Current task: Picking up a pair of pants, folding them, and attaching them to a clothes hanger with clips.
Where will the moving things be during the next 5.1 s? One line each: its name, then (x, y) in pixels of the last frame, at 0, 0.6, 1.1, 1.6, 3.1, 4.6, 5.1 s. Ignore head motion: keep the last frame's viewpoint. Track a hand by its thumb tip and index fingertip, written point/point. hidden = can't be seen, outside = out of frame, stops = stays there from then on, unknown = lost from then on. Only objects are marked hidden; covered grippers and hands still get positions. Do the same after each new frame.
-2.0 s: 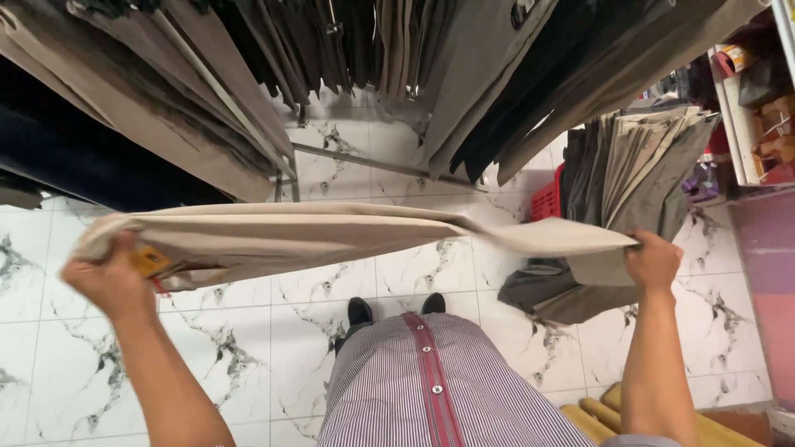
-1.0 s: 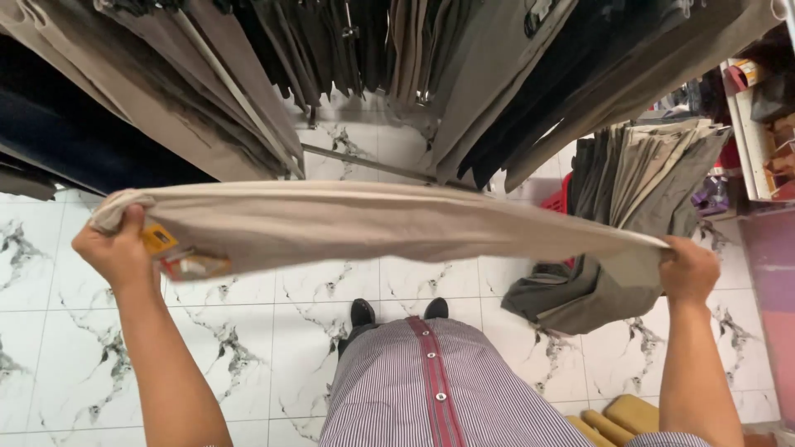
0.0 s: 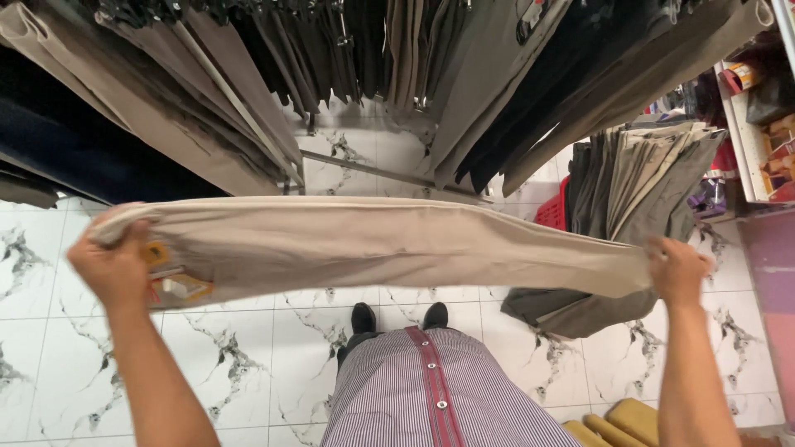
beige pants with yellow tags: (373, 245) (348, 234) (414, 252) (427, 277) (499, 213) (451, 278) (441, 254)
left hand: (150, 221)/(137, 209) (428, 260)/(441, 245) (345, 257)/(285, 204) (365, 265)/(365, 249) (472, 239)/(482, 226) (404, 264)/(411, 263) (376, 251)/(387, 248)
right hand: (649, 252)/(644, 240) (427, 270)/(417, 254) (459, 252)/(453, 246) (511, 282)/(498, 262) (500, 231)/(494, 220) (497, 270)/(490, 253) (526, 245)/(525, 233)

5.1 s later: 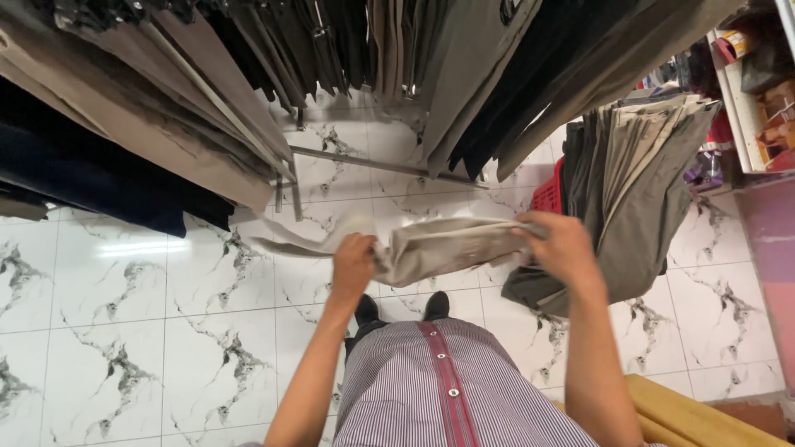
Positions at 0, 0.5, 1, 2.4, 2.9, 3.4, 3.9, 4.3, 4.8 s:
beige pants with yellow tags: (432, 247) (424, 236) (456, 240) (468, 243) (477, 258) (479, 218) (485, 251) (464, 268) (452, 243)
left hand: (367, 247)/(377, 243) (311, 219)/(323, 220) (366, 243)/(368, 249) (284, 253)/(292, 242) (270, 244)/(285, 231) (232, 224)/(244, 210) (231, 266)/(254, 249) (232, 258)/(241, 253) (169, 261)/(186, 253)
right hand: (516, 233)/(515, 222) (541, 210)/(541, 202) (600, 219)/(581, 200) (660, 209)/(662, 200) (674, 217)/(670, 199) (693, 216)/(695, 212) (755, 219)/(758, 216) (698, 222)/(698, 207) (716, 227)/(715, 213)

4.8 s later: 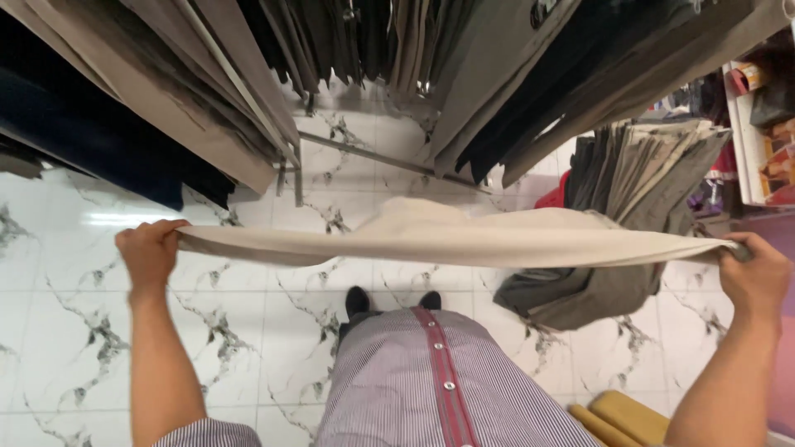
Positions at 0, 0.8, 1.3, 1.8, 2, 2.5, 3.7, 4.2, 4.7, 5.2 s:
beige pants with yellow tags: (460, 240) (466, 240) (460, 238) (469, 206) (474, 215) (433, 258) (408, 238) (395, 203) (413, 174) (430, 110)
left hand: (170, 229)/(187, 223) (166, 228)/(172, 228) (426, 252)/(414, 203) (444, 231)/(449, 219) (438, 238)/(448, 236) (358, 267)/(370, 233) (345, 218)/(326, 192) (311, 201)/(300, 176) (328, 154)/(327, 151) (373, 136)/(380, 131)
right hand: (722, 249)/(722, 236) (703, 251)/(712, 237) (486, 217)/(489, 205) (511, 215)/(551, 188) (516, 227)/(571, 199) (500, 280)/(491, 255) (496, 242)/(492, 226) (449, 196)/(460, 180) (461, 157)/(472, 141) (510, 18)/outside

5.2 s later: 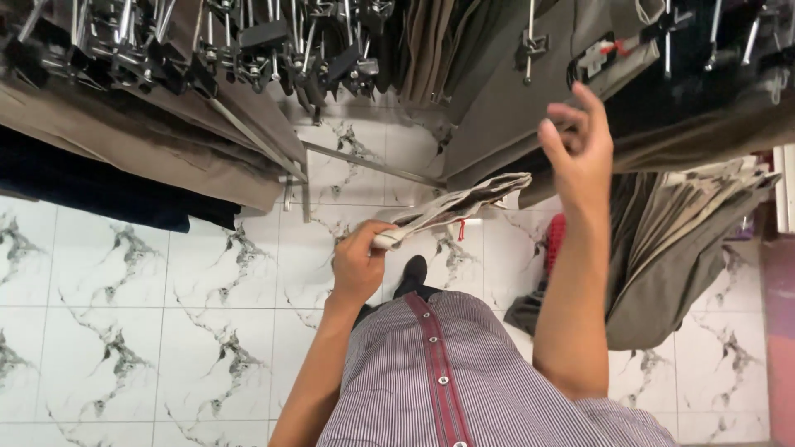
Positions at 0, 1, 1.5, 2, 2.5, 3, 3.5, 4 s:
beige pants with yellow tags: (450, 207) (429, 243) (424, 272) (404, 314) (452, 344) (453, 326) (460, 326) (448, 321)
metal hanger with black clips: (532, 27) (555, 70) (527, 192) (449, 304) (475, 313) (482, 299) (487, 303) (478, 291)
left hand: (386, 234)/(393, 232) (353, 258)/(366, 243) (369, 280)/(368, 280) (364, 318)/(364, 322) (416, 347)/(413, 346) (386, 318)/(387, 307) (409, 340)/(391, 311) (384, 305)/(374, 304)
right hand: (547, 122)/(579, 87) (595, 142)/(609, 121) (574, 271)/(587, 255) (504, 327)/(505, 312) (535, 322)/(521, 300) (542, 309)/(543, 286) (557, 310)/(554, 284) (550, 313)/(552, 282)

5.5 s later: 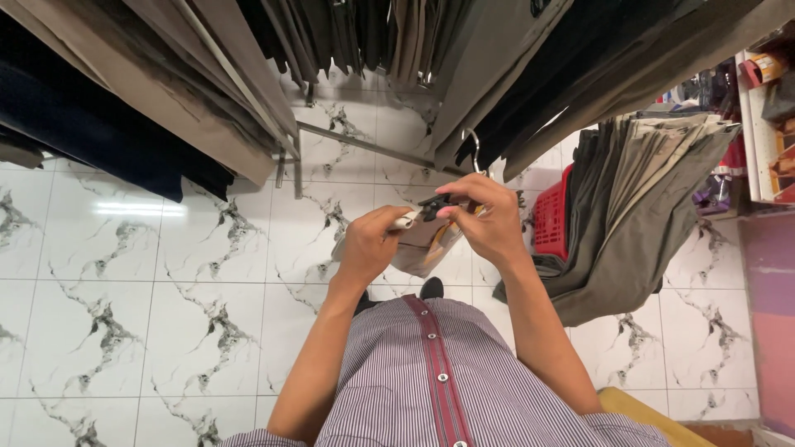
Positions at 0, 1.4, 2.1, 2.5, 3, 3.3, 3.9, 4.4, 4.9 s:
beige pants with yellow tags: (422, 242) (422, 248) (400, 220) (396, 219) (415, 215) (407, 229) (415, 251) (448, 236) (419, 247)
metal hanger with black clips: (457, 199) (454, 217) (408, 193) (416, 187) (439, 189) (432, 197) (437, 208) (464, 199) (444, 210)
left hand: (407, 226)/(414, 214) (402, 222)/(401, 233) (312, 191)/(304, 195) (320, 191)/(311, 196) (374, 204)/(370, 208) (392, 221)/(395, 222) (408, 224)/(404, 229) (431, 234)/(418, 239) (375, 220)/(365, 225)
right hand: (432, 208)/(437, 192) (457, 235)/(479, 191) (472, 227)/(483, 181) (476, 214)/(482, 194) (503, 183)/(530, 167) (415, 229)/(417, 194) (420, 222)/(423, 202) (508, 209)/(514, 186) (497, 213)/(492, 182)

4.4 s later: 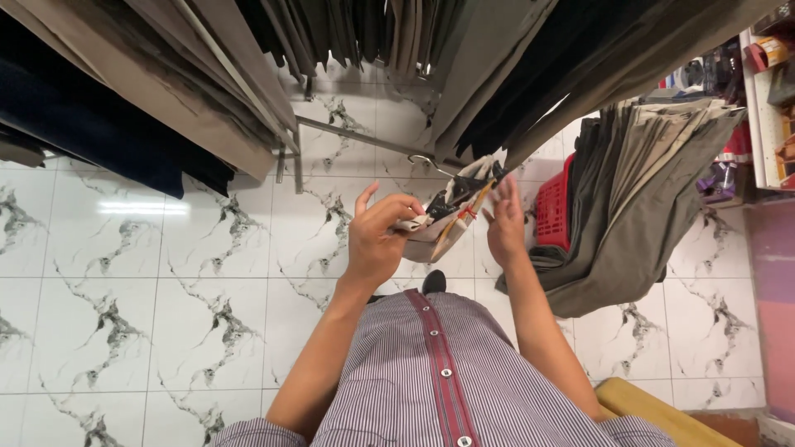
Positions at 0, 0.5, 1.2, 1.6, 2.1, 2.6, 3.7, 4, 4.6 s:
beige pants with yellow tags: (445, 223) (417, 237) (366, 211) (383, 231) (432, 239) (431, 220) (451, 182) (457, 179) (459, 181)
metal hanger with black clips: (460, 186) (441, 199) (383, 195) (402, 213) (387, 205) (383, 178) (413, 125) (413, 123) (421, 143)
left hand: (427, 222)/(415, 228) (371, 209)/(361, 214) (460, 221)/(448, 168) (451, 203)/(473, 175) (450, 210)/(453, 170) (448, 184)/(447, 159) (454, 125)/(459, 114) (463, 129)/(471, 121) (463, 169)/(460, 117)
right hand: (506, 197)/(512, 174) (495, 201)/(490, 171) (439, 204)/(456, 170) (465, 209)/(481, 171) (459, 208)/(468, 194) (445, 190)/(455, 171) (472, 154)/(480, 144) (476, 150)/(480, 143) (480, 157)/(489, 148)

